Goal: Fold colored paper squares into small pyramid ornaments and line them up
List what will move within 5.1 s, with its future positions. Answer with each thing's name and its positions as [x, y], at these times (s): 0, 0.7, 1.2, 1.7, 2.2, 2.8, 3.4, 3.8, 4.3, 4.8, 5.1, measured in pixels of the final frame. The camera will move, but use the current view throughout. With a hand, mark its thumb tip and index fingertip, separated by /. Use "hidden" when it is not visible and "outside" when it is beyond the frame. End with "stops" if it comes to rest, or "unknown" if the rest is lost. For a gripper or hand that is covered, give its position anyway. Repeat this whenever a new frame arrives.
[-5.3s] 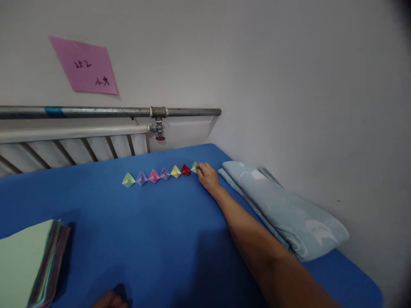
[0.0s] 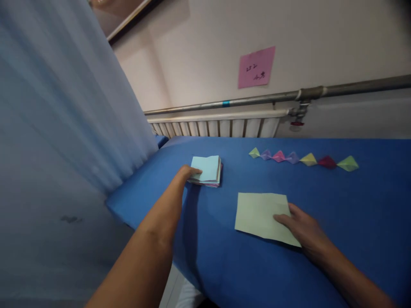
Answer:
light green paper sheet: hidden [267, 218] [264, 218] [267, 220] [272, 211] [263, 205] [263, 206] [266, 199] [267, 194] [260, 240] [258, 248]
stack of colored paper squares: [206, 170] [176, 184] [154, 194] stops

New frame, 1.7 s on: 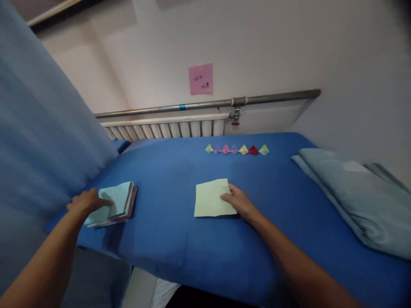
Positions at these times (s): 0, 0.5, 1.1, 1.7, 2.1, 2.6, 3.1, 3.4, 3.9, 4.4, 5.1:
light green paper sheet: [214, 198] [217, 192] [212, 189] [212, 190] [213, 183] [213, 180] [209, 217] [209, 224] [210, 211] stops
left hand: [118, 184]/[102, 188] [208, 177]/[206, 182] [205, 176]/[206, 177] [202, 174]/[199, 178] [202, 178]/[199, 180] [200, 175]/[198, 177] [189, 218]/[196, 215] [191, 226]/[202, 217] [195, 217]/[197, 217] [196, 212]/[191, 215] [207, 229]/[213, 224]
right hand: [221, 196]/[218, 188] [226, 190]/[223, 182] [223, 183]/[223, 179] [226, 185]/[224, 181] [227, 180]/[226, 177] [228, 181]/[228, 183] [233, 223]/[223, 217] [234, 232]/[220, 223] [230, 222]/[228, 225] [230, 218]/[232, 222] [227, 215]/[224, 209]

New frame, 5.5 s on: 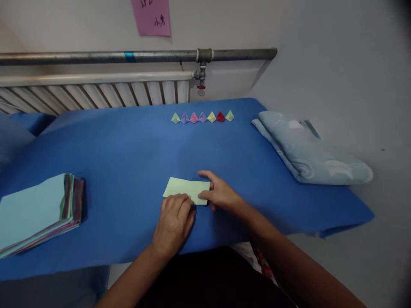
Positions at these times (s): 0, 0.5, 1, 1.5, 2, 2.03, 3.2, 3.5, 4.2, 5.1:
left hand: [191, 208]/[193, 201] [192, 208]/[195, 204] [190, 204]/[192, 202] [191, 200]/[191, 200] [190, 198]/[190, 200] [190, 198]/[190, 200] [189, 205]/[203, 196] [184, 212]/[195, 200] [176, 218]/[184, 206] [183, 216]/[185, 206]
right hand: [200, 194]/[195, 173] [215, 200]/[204, 196] [210, 193]/[207, 195] [210, 192]/[209, 194] [209, 190]/[210, 194] [209, 190]/[210, 194] [211, 190]/[210, 192] [210, 190]/[210, 192] [207, 196]/[208, 198] [207, 208]/[199, 195]

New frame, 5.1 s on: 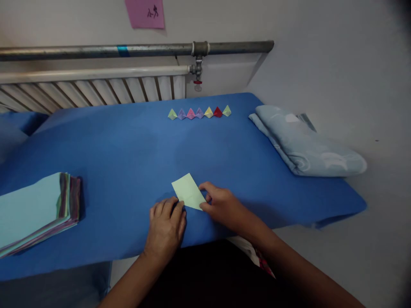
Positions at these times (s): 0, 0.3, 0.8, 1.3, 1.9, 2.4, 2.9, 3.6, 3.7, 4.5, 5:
light green paper sheet: [188, 192] [191, 195] [199, 200] [198, 198] [199, 203] [206, 212] [203, 217] [204, 211] [203, 211] [202, 205] [199, 201]
left hand: [182, 211]/[184, 201] [185, 210]/[186, 200] [183, 204]/[186, 202] [188, 213]/[196, 206] [187, 211]/[196, 208] [194, 204]/[192, 201] [188, 209]/[196, 208] [192, 219]/[201, 215] [194, 224]/[201, 215] [197, 218]/[200, 214] [195, 211]/[196, 213]
right hand: [206, 202]/[198, 190] [203, 202]/[198, 185] [214, 191]/[208, 180] [214, 211]/[205, 202] [209, 195]/[211, 203] [200, 196]/[197, 181] [194, 200]/[186, 184] [223, 220]/[208, 215] [226, 222]/[209, 216] [222, 212]/[217, 211] [221, 207]/[219, 210]

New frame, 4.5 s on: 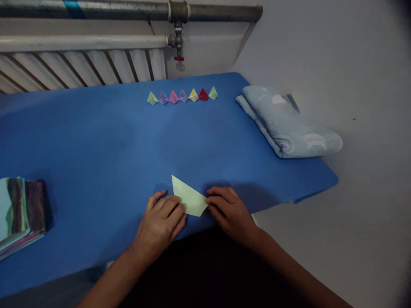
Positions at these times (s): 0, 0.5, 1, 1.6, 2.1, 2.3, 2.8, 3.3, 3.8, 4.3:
left hand: [184, 211]/[187, 207] [181, 205]/[182, 206] [180, 202]/[181, 205] [180, 210]/[184, 206] [181, 204]/[182, 206] [180, 202]/[182, 206] [180, 202]/[181, 205] [177, 203]/[185, 196] [177, 213]/[194, 203] [173, 217]/[191, 206]
right hand: [210, 203]/[204, 202] [208, 197]/[207, 200] [208, 196]/[209, 200] [212, 201]/[207, 201] [211, 198]/[210, 201] [211, 197]/[210, 200] [210, 196]/[211, 201] [212, 197]/[211, 200] [213, 197]/[211, 201] [200, 198]/[199, 186]

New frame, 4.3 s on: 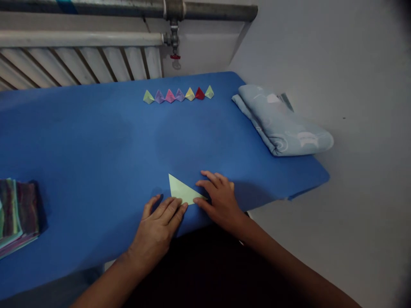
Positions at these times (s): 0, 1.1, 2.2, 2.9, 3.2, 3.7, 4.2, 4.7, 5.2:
light green paper sheet: [183, 191] [181, 200] [184, 178] [186, 181] [184, 181] [179, 159] [170, 128] [175, 136] [180, 139]
left hand: [171, 216]/[189, 204] [174, 206]/[170, 184] [178, 189]/[179, 186] [177, 180]/[178, 183] [177, 176]/[178, 171] [170, 154]/[169, 159] [166, 126]/[163, 135] [168, 132]/[166, 139] [169, 134]/[169, 139]
right hand: [197, 196]/[197, 184] [194, 201]/[183, 188] [197, 196]/[190, 185] [193, 194]/[186, 182] [194, 194]/[184, 183] [189, 156]/[185, 148] [182, 107]/[181, 112] [180, 114]/[181, 114] [174, 136]/[174, 129]

